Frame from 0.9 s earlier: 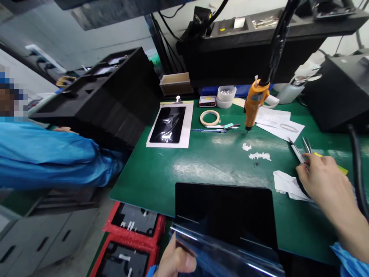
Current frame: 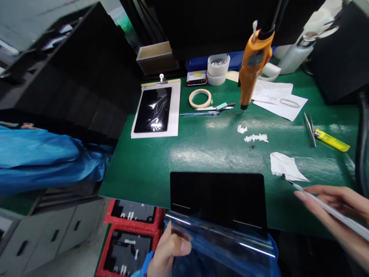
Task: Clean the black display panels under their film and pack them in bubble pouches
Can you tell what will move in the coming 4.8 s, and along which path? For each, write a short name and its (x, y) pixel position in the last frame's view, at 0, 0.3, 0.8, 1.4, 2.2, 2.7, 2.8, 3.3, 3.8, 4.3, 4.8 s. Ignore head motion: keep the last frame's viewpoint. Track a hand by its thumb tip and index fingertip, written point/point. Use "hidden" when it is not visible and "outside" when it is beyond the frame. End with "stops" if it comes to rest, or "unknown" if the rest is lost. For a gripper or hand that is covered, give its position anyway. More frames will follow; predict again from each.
black display panel with clear film: (218, 220) (220, 223) (221, 225) (227, 236) (212, 197) (209, 184) (210, 184) (213, 183) (214, 183) (213, 182) (212, 181)
white utility knife: (318, 173) (329, 200) (354, 236) (359, 242) (265, 152) (243, 157) (244, 159) (266, 145) (269, 147) (267, 148) (262, 149)
left hand: (189, 239)/(181, 232) (191, 235)/(191, 226) (178, 229)/(179, 222) (175, 219)/(185, 189) (225, 157)/(215, 151) (221, 155)/(210, 155) (221, 155)/(211, 155) (222, 155)/(214, 154) (224, 155)/(218, 154) (224, 155)/(219, 154) (223, 156)/(224, 147)

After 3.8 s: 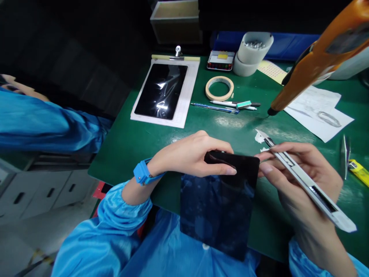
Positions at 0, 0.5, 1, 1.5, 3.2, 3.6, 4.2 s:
black display panel with clear film: (219, 205) (217, 202) (215, 199) (215, 200) hidden (189, 202) (195, 195)
white utility knife: (310, 186) (305, 186) (297, 183) (298, 183) hidden hidden (289, 171)
left hand: (239, 174)/(229, 168) (238, 173)/(230, 168) (237, 172)/(237, 159) (234, 169)/(239, 166) unknown
right hand: (252, 160)/(270, 151) (248, 161)/(268, 151) (244, 164)/(265, 151) (244, 162)/(264, 151) unknown

